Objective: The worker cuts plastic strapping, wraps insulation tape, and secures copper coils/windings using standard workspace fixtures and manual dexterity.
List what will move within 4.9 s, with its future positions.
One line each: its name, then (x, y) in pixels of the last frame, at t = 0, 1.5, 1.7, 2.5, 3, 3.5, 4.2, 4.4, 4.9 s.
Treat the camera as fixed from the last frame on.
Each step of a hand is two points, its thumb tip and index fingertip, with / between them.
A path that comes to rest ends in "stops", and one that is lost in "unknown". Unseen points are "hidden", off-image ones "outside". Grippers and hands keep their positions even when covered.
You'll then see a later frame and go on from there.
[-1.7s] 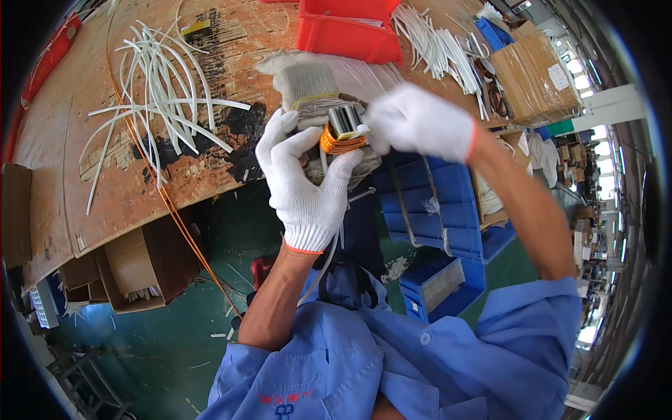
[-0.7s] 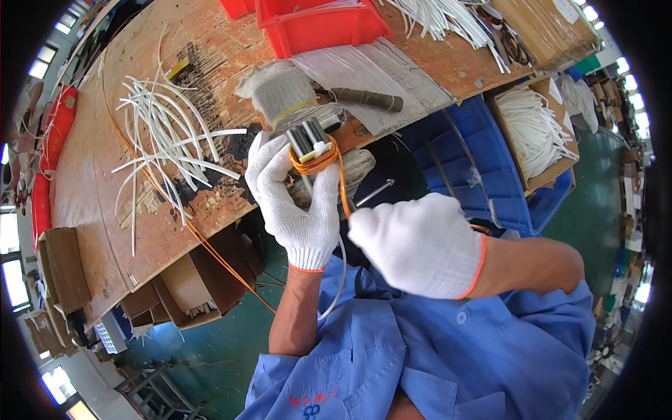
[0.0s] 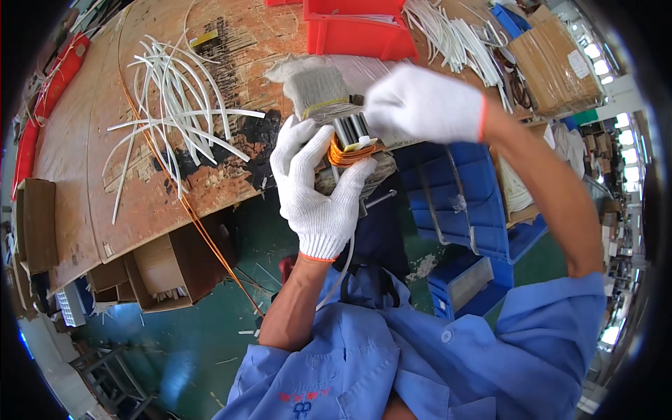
orange copper winding wire: (348, 156) hidden (357, 154) (358, 154) (346, 156) (353, 154) (335, 167) (333, 171) (342, 147)
left hand: (368, 164)/(324, 130) (366, 158)/(320, 122) (382, 162)/(334, 125) (385, 161)/(341, 119) (387, 166)/(340, 127) (368, 160)/(323, 110) (403, 272)/(427, 257) (411, 267)/(427, 257) (444, 276)/(453, 267)
right hand: (368, 121)/(387, 132) (318, 195)/(313, 164) (359, 113)/(378, 120) (406, 181)/(409, 168) (325, 116)/(329, 109) (390, 242)/(403, 232) (445, 55)/(443, 53) (438, 48)/(434, 40) (540, 216)/(529, 209)

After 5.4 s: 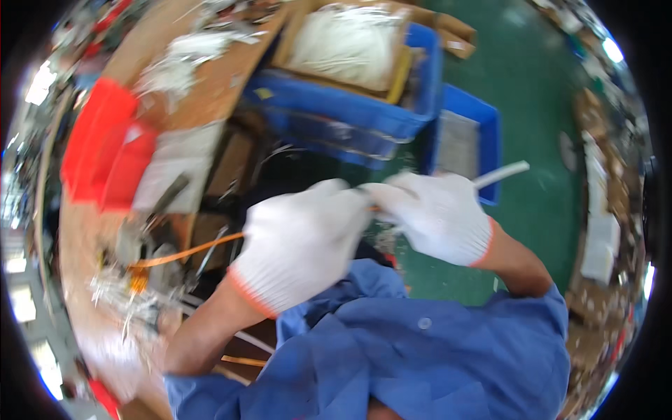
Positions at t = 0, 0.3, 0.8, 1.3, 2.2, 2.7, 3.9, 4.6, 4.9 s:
orange copper winding wire: (147, 271) (150, 263) (147, 262) (232, 274) (246, 264) (245, 268) (209, 271) (174, 276) (139, 272)
white insulating sleeve: (483, 181) (491, 191) (501, 207) (509, 219) hidden hidden (509, 223) (466, 240) (461, 230)
left hand: (357, 217)/(359, 209) (416, 243)/(412, 237) (439, 276)/(437, 271) (452, 249)/(442, 251) (452, 238)/(444, 238) (452, 238)/(443, 239) (445, 244)/(442, 208) (382, 261)/(376, 260) (282, 266)/(283, 260)
right hand: (391, 219)/(376, 194) (460, 225)/(446, 217) (461, 271)/(457, 262) (458, 256)/(450, 243) (460, 246)/(459, 219) (454, 250)/(456, 230) (446, 253)/(441, 239) (407, 268)/(399, 262) (400, 254)/(391, 246)

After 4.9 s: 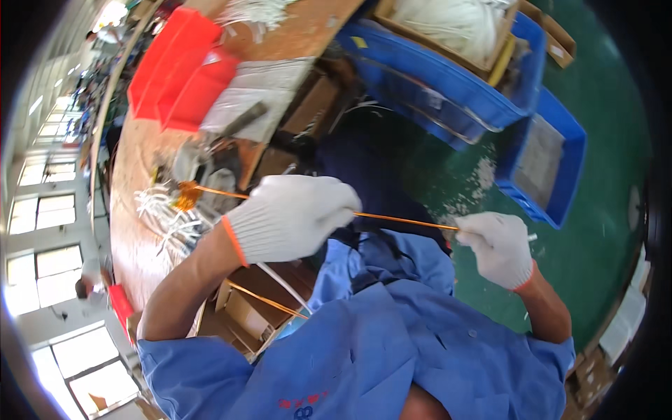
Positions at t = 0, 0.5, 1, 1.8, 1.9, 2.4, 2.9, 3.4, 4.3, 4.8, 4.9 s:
orange copper winding wire: (189, 194) (181, 201) (189, 200) (198, 198) (192, 201) (188, 203) (188, 201) (183, 206) stops
white insulating sleeve: (530, 237) (448, 209) (369, 186) (306, 265) (274, 236) (239, 264) (244, 217) (239, 161) (248, 145) (239, 151) (234, 164)
white cable tie: hidden hidden hidden (234, 222) (234, 222) (234, 222) (234, 222) (234, 222) (185, 196) (192, 202) (207, 209)
left hand: (344, 218)/(346, 212) (277, 218)/(287, 210) (230, 203)/(235, 196) (272, 228)/(308, 233) (239, 202)/(269, 203) (195, 204)/(212, 212) (207, 212)/(189, 189) (221, 206)/(193, 177) stops
right hand: (465, 241)/(459, 230) (356, 234)/(355, 226) (279, 210)/(284, 205) (453, 321)/(444, 316) (452, 323)/(444, 318) (439, 328)/(430, 325) (258, 237)/(262, 244) (253, 217)/(233, 225) (181, 209)/(202, 223) (203, 216)/(199, 218) (225, 236)/(222, 238)

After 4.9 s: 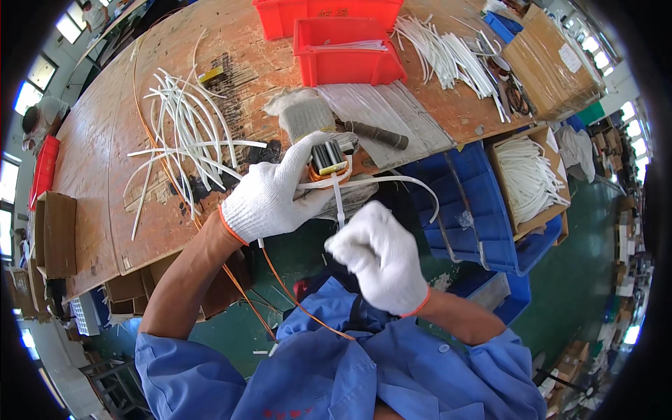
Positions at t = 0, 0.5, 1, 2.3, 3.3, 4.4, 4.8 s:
dark ribbed transformer core with yellow end: (329, 156) (329, 156) (329, 156) hidden (325, 157) (430, 156) outside
orange copper winding wire: (323, 176) (323, 176) (323, 176) hidden (315, 174) (439, 127) outside
white insulating sleeve: (383, 178) (380, 178) (371, 185) (428, 200) (411, 191) hidden hidden
white cable tie: (339, 202) (334, 191) (338, 216) hidden (337, 195) hidden hidden
left hand: (324, 195)/(315, 133) (320, 194)/(314, 133) (317, 192)/(314, 132) (314, 193)/(312, 131) (315, 199)/(326, 143) (423, 263)/(408, 194) (256, 161)/(257, 125)
right hand: (339, 246)/(343, 250) (325, 232)/(322, 216) (435, 192)/(394, 184) (336, 177)/(312, 155) (356, 204)/(333, 216) (382, 180)/(395, 136) outside

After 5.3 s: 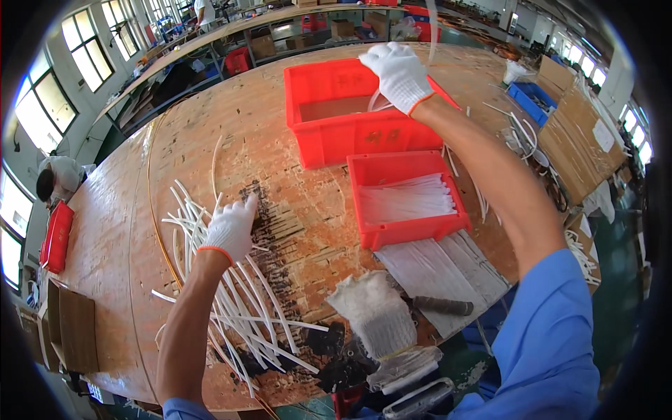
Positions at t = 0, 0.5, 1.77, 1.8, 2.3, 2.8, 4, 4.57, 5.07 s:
white insulating sleeve: (433, 31) (338, 74) stops
dark ribbed transformer core with yellow end: (250, 199) (334, 314) (409, 385) (410, 384) (425, 379) (421, 392) stops
metal vise handle: hidden hidden outside outside (427, 367) hidden hidden hidden hidden
long orange copper wire: (215, 346) (215, 346) (215, 346) (215, 346) (215, 346) (261, 395) outside outside outside
left hand: (243, 231)/(251, 202) (351, 313)/(329, 267) (411, 384)/(389, 351) (410, 384)/(389, 350) (421, 386)/(406, 347) (269, 401)/(247, 397) outside (88, 346)/(92, 349) (160, 361)/(173, 363)
right hand: (373, 72)/(366, 61) outside outside outside (431, 366)/(440, 347) outside outside (488, 399)/(480, 403) (477, 402)/(474, 390)

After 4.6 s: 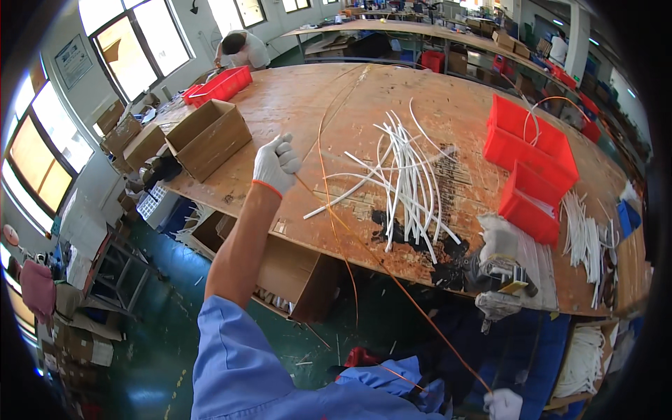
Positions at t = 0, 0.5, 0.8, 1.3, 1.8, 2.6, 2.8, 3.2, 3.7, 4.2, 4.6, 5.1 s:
long orange copper wire: (378, 262) (390, 309) (413, 312) (444, 323) (418, 339) (425, 377) (429, 385) (432, 394) (431, 393) (455, 384) (458, 394) (457, 395)
clear plastic bag: hidden (424, 110) (424, 110) (424, 110) (527, 219) (377, 223) (361, 298) (409, 316) hidden hidden hidden hidden
white insulating sleeve: hidden hidden hidden hidden hidden hidden hidden hidden hidden (444, 191) (479, 322) (418, 321)
left hand: (280, 135)/(287, 137) (362, 176)/(376, 182) (402, 186)/(416, 199) (442, 181)/(461, 192) (458, 249)/(466, 255) (363, 232)/(364, 224) (367, 273)/(373, 270) (399, 296)/(403, 298) (405, 313)/(404, 314) (429, 251)/(437, 250) (492, 319)/(509, 306) (447, 385)/(445, 385)
right hand: (495, 400)/(487, 402) (480, 405)/(487, 391) (426, 390)/(435, 377) (446, 411)/(450, 406) (411, 389)/(418, 364) (435, 404)/(431, 400) (435, 403)/(432, 399) (434, 412)/(433, 406) (433, 413)/(432, 406) (457, 402)/(455, 393) (469, 416)/(468, 407) (466, 405)/(477, 390)

